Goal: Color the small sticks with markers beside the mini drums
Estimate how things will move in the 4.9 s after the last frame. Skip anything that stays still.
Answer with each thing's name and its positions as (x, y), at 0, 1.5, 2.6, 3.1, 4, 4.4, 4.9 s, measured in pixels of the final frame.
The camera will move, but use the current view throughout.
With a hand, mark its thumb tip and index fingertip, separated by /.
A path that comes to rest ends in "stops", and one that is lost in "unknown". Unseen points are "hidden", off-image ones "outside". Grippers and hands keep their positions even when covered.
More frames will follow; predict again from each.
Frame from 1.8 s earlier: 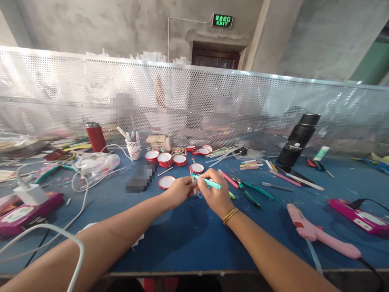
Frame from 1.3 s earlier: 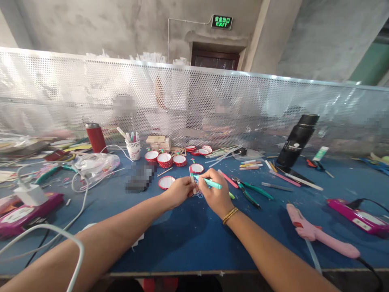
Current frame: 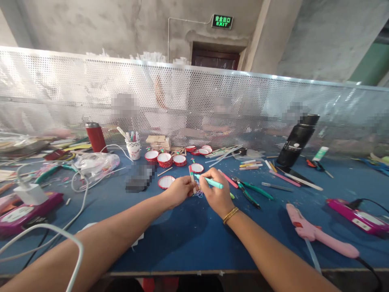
teal marker: (208, 181) (208, 182) (207, 181) (209, 181) (200, 174) (203, 178) (206, 178)
right hand: (203, 178)/(202, 181) (201, 179)/(201, 182) (200, 178)/(201, 182) (202, 177)/(199, 177) (194, 170)/(191, 171) (195, 177)/(194, 173) (197, 174)/(197, 175)

